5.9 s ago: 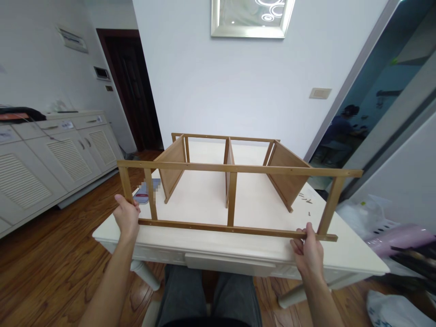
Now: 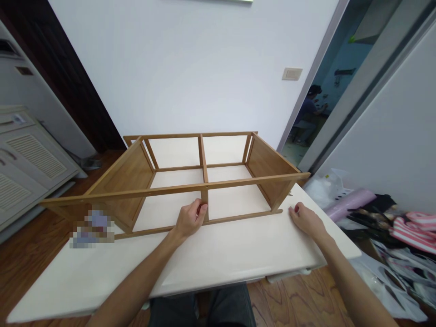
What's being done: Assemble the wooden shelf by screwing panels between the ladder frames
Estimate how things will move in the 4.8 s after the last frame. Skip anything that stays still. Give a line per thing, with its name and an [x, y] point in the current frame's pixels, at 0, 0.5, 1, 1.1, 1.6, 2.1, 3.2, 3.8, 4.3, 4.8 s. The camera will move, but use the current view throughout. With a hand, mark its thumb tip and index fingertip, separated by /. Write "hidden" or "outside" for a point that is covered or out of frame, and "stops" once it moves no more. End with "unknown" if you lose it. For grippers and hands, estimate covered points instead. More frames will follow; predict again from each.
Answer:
wooden ladder frame: [204, 204] [204, 205] [206, 205] [205, 204] [205, 205] [205, 204] [201, 201] [201, 199] stops
small metal screw: [292, 208] [292, 208] [289, 214] [288, 213] [291, 223] [244, 218] [200, 181] [196, 176] [192, 171] [193, 171]
left hand: [204, 205]/[202, 211] [204, 206]/[200, 214] [204, 203]/[203, 207] [203, 199]/[203, 203] [202, 186]/[202, 200] [204, 185]/[203, 189] [206, 188]/[204, 196] [206, 190]/[205, 194] [206, 192]/[204, 194] [208, 190]/[205, 190]
right hand: [288, 209]/[294, 211] [290, 214]/[295, 212] [287, 216]/[290, 213] [286, 215]/[289, 213] [288, 222]/[293, 225] [250, 218]/[246, 221] [216, 199]/[211, 199] [215, 198]/[210, 200] [212, 191]/[210, 185] [213, 191]/[211, 183]

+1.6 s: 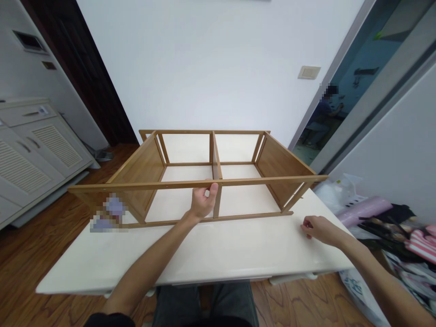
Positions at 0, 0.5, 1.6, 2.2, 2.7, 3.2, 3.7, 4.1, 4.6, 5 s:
wooden ladder frame: [217, 201] [217, 200] [215, 197] [215, 194] [215, 194] [214, 192] [214, 192] [214, 192] [213, 191] [213, 188]
small metal screw: [302, 226] [258, 216] [219, 177] [216, 172] [212, 166] stops
left hand: [216, 182]/[214, 195] [217, 181]/[216, 185] [219, 184]/[217, 191] [220, 186]/[218, 190] [220, 188]/[217, 190] [222, 186]/[218, 186] stops
right hand: [297, 225]/[302, 228] [262, 217]/[256, 219] [229, 195]/[225, 195] [229, 195]/[224, 196] [227, 187]/[224, 181] [226, 188]/[225, 180] [226, 187]/[223, 180] [226, 188]/[222, 185] [226, 189]/[224, 189] [226, 188]/[224, 190]

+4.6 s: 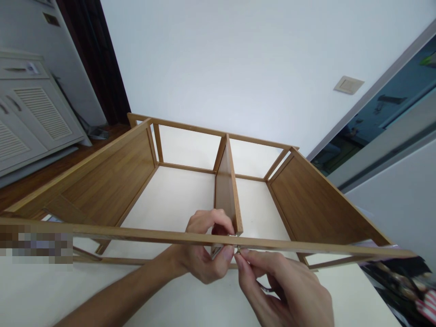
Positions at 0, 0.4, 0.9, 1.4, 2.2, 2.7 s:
left hand: [232, 248]/[231, 239] [239, 249]/[229, 240] [244, 263]/[230, 239] [242, 258]/[229, 238] [230, 249]/[249, 230] [228, 250]/[249, 233]
right hand: [245, 256]/[243, 261] [245, 254]/[243, 263] [249, 252]/[246, 261] [251, 250]/[247, 245] stops

